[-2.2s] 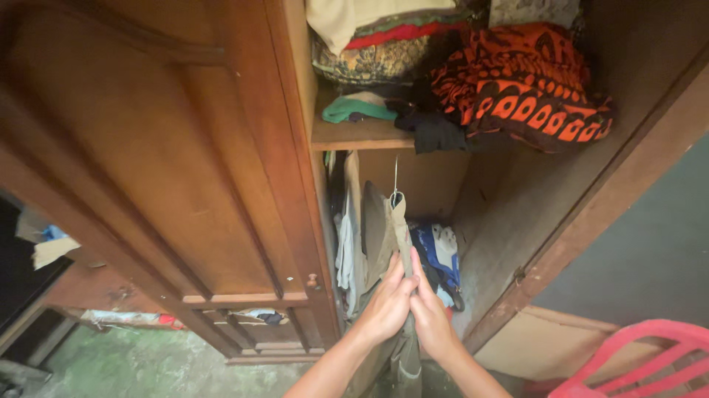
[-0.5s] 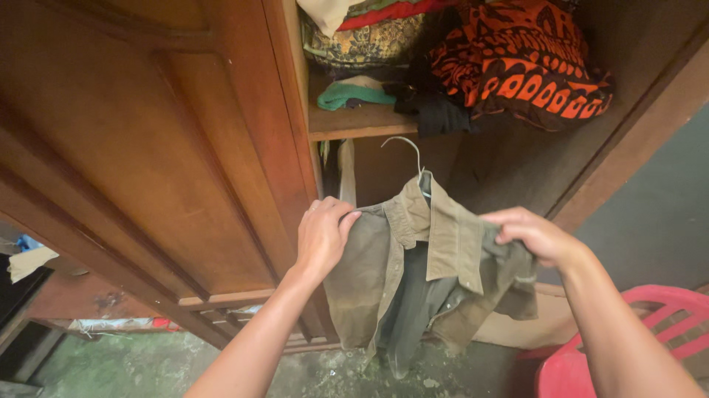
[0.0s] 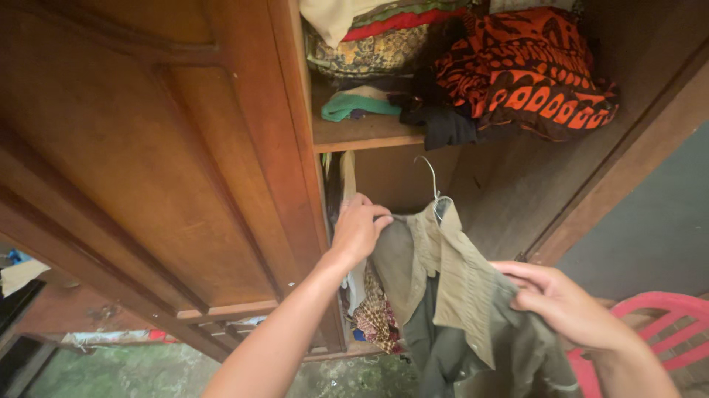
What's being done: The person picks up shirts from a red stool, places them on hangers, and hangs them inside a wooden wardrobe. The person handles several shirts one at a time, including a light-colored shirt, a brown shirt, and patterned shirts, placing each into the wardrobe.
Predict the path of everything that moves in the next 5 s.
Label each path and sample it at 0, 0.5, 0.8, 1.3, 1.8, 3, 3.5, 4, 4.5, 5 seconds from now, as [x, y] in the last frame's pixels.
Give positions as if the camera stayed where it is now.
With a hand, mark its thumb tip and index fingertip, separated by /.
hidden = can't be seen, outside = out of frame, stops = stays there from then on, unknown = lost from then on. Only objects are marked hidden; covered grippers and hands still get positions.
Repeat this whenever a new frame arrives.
olive-brown shirt on wire hanger: [454, 293] [414, 271] [379, 256] [367, 243] [371, 239] [361, 250] [365, 240] [356, 220] [356, 224] [357, 213]
left hand: [388, 220]/[387, 215] [421, 263]/[402, 228] [377, 215]/[372, 190] [354, 191]/[355, 173] [337, 220]/[337, 206] [344, 230]/[345, 217] [359, 263]/[345, 244] [359, 264]/[346, 247] [358, 251]/[334, 226] [370, 248]/[360, 230]
right hand: [514, 301]/[483, 273] [434, 247]/[427, 226] [386, 206]/[383, 189] [363, 187]/[366, 174] [383, 184]/[386, 169] [348, 205]/[351, 205] [361, 217]/[375, 214] [345, 223]/[358, 225] [369, 220]/[378, 219] [371, 223]/[381, 216]

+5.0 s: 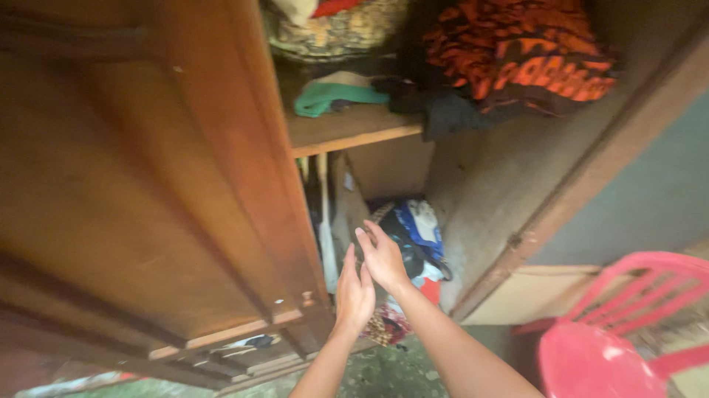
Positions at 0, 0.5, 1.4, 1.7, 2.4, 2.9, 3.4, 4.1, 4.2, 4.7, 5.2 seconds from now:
left hand: [365, 262]/[349, 243] [472, 260]/[458, 230] outside outside unknown
right hand: [360, 232]/[367, 221] [583, 287]/[581, 270] unknown

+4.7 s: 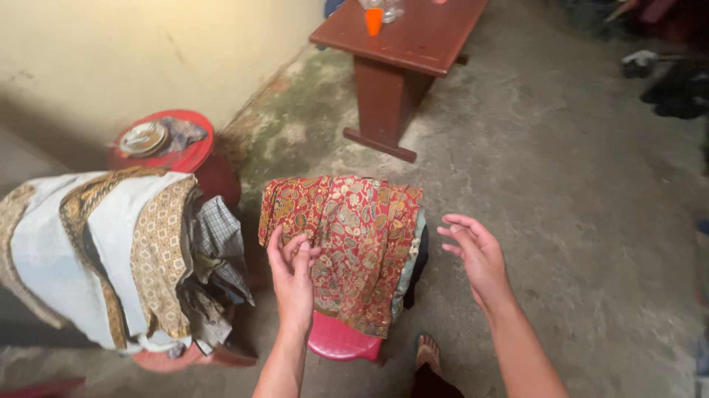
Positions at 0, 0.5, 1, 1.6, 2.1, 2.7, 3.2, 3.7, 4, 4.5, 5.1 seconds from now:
red batik shirt on black hanger: [346, 243] [346, 243] [346, 243] [347, 237] [350, 194] [338, 175] [301, 170] [205, 178] [185, 203] [161, 214] [134, 257]
left hand: [302, 246]/[282, 226] [329, 223]/[303, 216] [328, 189]/[303, 183] [338, 195]/[320, 188] [333, 187]/[313, 177] [263, 140]/[234, 123] [152, 138]/[136, 148] outside outside outside outside
right hand: [456, 228]/[446, 218] [432, 160]/[424, 157] [391, 186]/[394, 183] [384, 193]/[385, 201] [391, 149]/[389, 147] [365, 108]/[361, 106] [326, 70]/[316, 68] [299, 125]/[294, 113] [285, 124]/[290, 126] [263, 135]/[250, 150] [260, 137]/[258, 141]

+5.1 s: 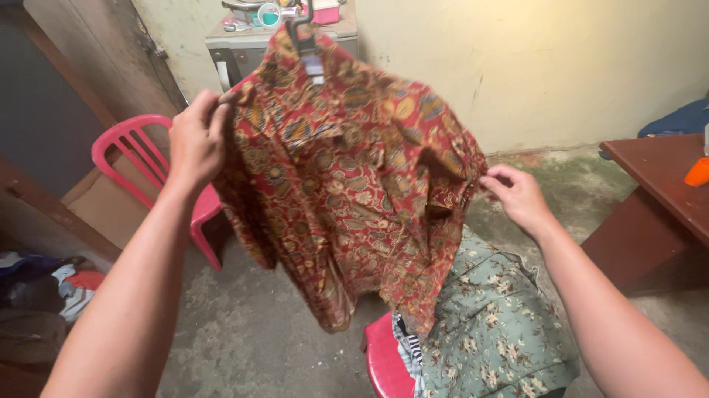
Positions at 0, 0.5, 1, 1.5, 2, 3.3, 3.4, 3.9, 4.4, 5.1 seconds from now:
red batik shirt on black hanger: [349, 188] [342, 186] [323, 195] [222, 211] [100, 216] [28, 202] [17, 206] outside outside outside
left hand: [225, 103]/[221, 104] [214, 114]/[212, 115] [171, 137]/[171, 136] [45, 153]/[46, 149] outside outside outside outside outside outside
right hand: [483, 180]/[479, 181] [466, 196]/[468, 198] [439, 192]/[446, 175] [359, 169]/[364, 163] [251, 132]/[258, 128] [40, 124]/[40, 118] [30, 129]/[32, 124] outside outside outside

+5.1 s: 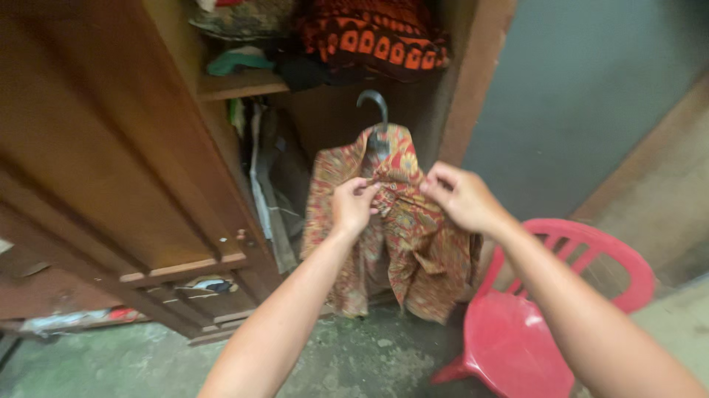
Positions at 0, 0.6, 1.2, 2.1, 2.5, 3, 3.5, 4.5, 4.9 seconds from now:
red batik shirt on black hanger: [393, 221] [362, 207] [333, 220] [304, 197] [340, 182] [343, 191] [307, 191] [294, 198] [297, 209]
left hand: [379, 185]/[377, 185] [330, 169]/[319, 158] [325, 189]/[347, 191] [282, 159]/[284, 163] [261, 176]/[243, 166] [261, 177]/[256, 177] [254, 186]/[245, 179] [263, 179]/[250, 164] [272, 180]/[257, 181]
right hand: [422, 186]/[433, 191] [369, 190]/[377, 197] [331, 197]/[336, 201] [304, 154]/[303, 153] [355, 141]/[355, 139] [337, 148]/[338, 146] [287, 145]/[290, 140] [279, 159]/[286, 161] [306, 189]/[305, 190]

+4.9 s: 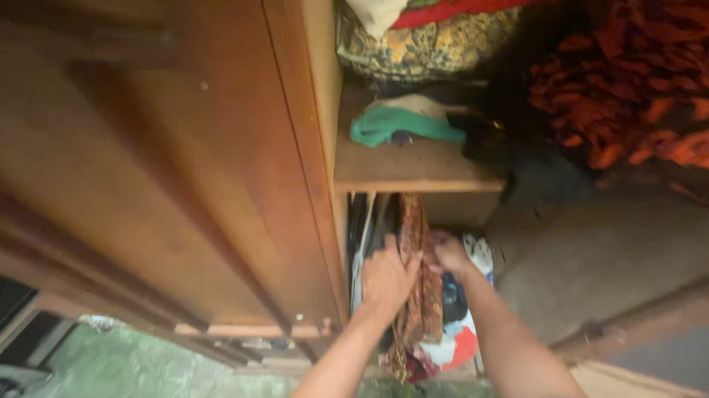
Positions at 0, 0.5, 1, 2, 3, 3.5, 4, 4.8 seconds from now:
olive-brown shirt on wire hanger: [385, 227] [385, 227] [385, 227] [385, 227] [385, 227] [385, 227] [385, 227] [419, 266]
red batik shirt on black hanger: [419, 271] [425, 262] [423, 247] [438, 236] [467, 280] [467, 280] [467, 280] [449, 249]
left hand: [416, 254]/[392, 244] [417, 248]/[411, 241] [427, 240]/[421, 236] [436, 242]/[432, 238] [427, 302]/[417, 269] outside/[417, 357] outside/[441, 361] [420, 324]/[389, 286]
right hand: [431, 239]/[426, 236] [416, 253]/[420, 250] [403, 266]/[403, 268] [430, 230]/[416, 238] [529, 289]/[498, 269] outside/[628, 382] outside [429, 294]/[434, 300]

